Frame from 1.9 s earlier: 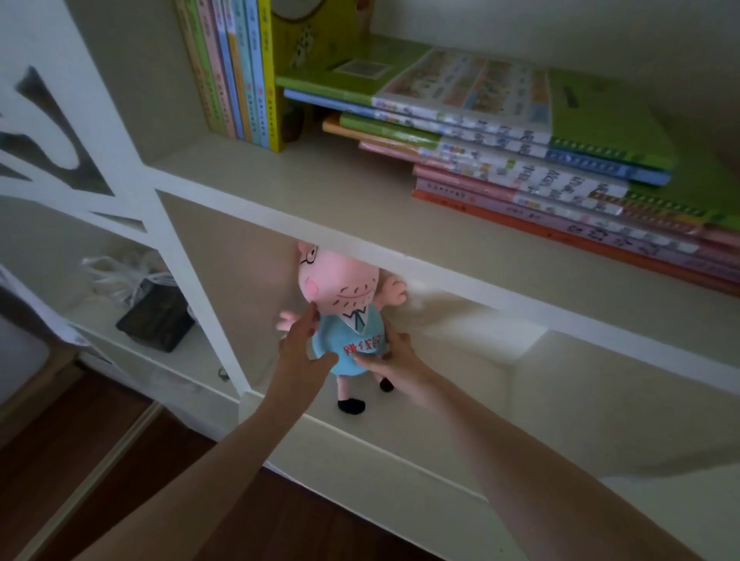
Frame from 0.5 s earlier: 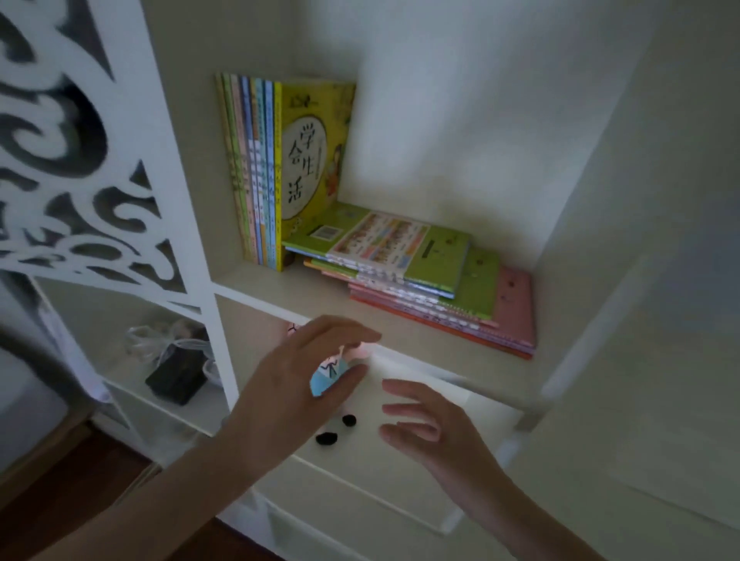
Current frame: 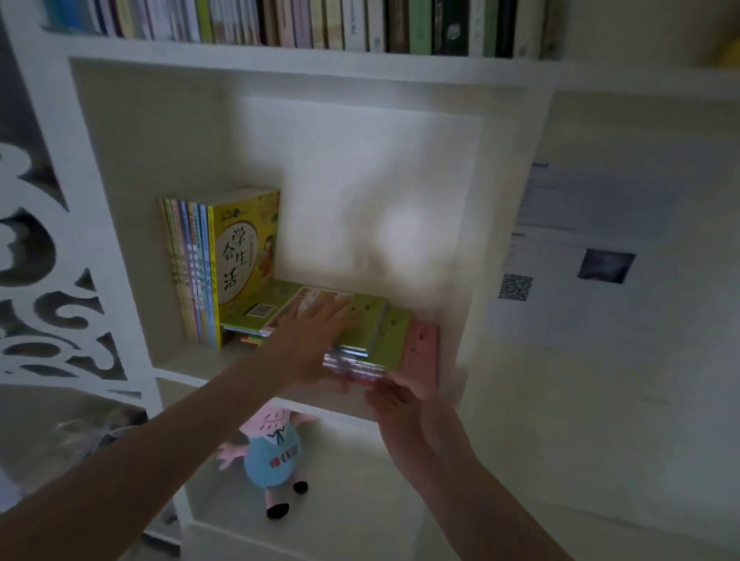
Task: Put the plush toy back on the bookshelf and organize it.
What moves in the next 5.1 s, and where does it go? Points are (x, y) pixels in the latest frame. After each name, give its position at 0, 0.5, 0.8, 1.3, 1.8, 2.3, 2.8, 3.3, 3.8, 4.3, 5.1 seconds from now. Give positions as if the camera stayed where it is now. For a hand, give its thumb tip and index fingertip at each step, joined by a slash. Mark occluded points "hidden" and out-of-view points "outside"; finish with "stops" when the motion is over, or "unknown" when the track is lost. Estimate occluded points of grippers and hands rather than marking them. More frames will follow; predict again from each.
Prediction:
stack of thin colorful children's books: (347, 333) (341, 328) (324, 305) (262, 238) (256, 260) (254, 269) (255, 270) (255, 256) (257, 258) (256, 259) (266, 223)
left hand: (350, 383)/(360, 302) (353, 373)/(363, 318) (341, 338)/(334, 271) (265, 255)/(225, 217) (271, 298)/(207, 227) (258, 298)/(188, 240) (273, 289)/(204, 264) (284, 300)/(197, 265) (282, 316)/(196, 282) (284, 314)/(198, 280) (281, 249)/(224, 195)
right hand: (374, 372)/(373, 348) (353, 367)/(360, 350) (331, 333)/(367, 301) (232, 254)/(255, 201) (223, 294)/(265, 249) (201, 274)/(269, 186) (203, 231)/(220, 194) (216, 259)/(279, 181) (223, 295)/(274, 217) (229, 298)/(271, 219) (254, 261)/(297, 179)

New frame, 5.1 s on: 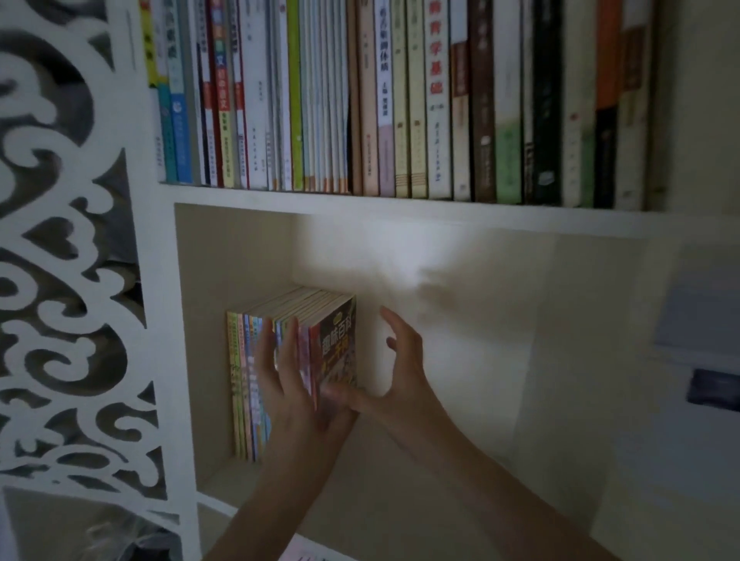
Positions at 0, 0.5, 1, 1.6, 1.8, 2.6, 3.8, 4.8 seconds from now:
left hand: (348, 376)/(293, 318) (452, 226)/(387, 80) (387, 130)/(289, 46) (499, 141)/outside (476, 193)/outside (551, 193)/outside (622, 149)/(639, 46) (356, 120)/(276, 40)
right hand: (320, 390)/(369, 305) (639, 96)/outside (568, 190)/(578, 135) (603, 186)/(575, 128) (594, 190)/(585, 138) (577, 208)/(556, 136) (666, 109)/(667, 28) (613, 171)/(635, 60)

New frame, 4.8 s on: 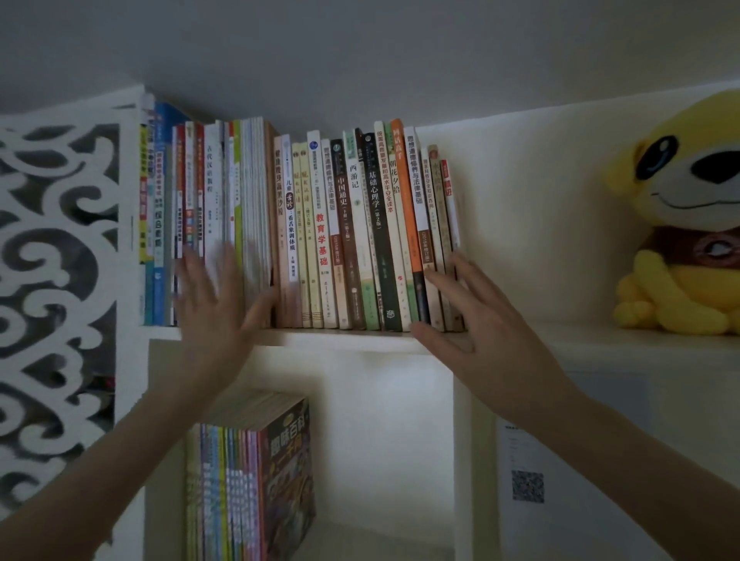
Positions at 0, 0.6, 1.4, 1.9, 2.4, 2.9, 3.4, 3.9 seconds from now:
yellow dog plush toy: (688, 220) (688, 220) (701, 227) outside hidden hidden hidden hidden
left hand: (271, 288)/(224, 240) (247, 271)/(178, 255) (691, 294)/(627, 256) (637, 359)/(647, 313) outside outside outside outside
right hand: (411, 320)/(421, 254) (443, 300)/(444, 248) (733, 284)/outside (671, 412)/(658, 352) outside outside outside outside

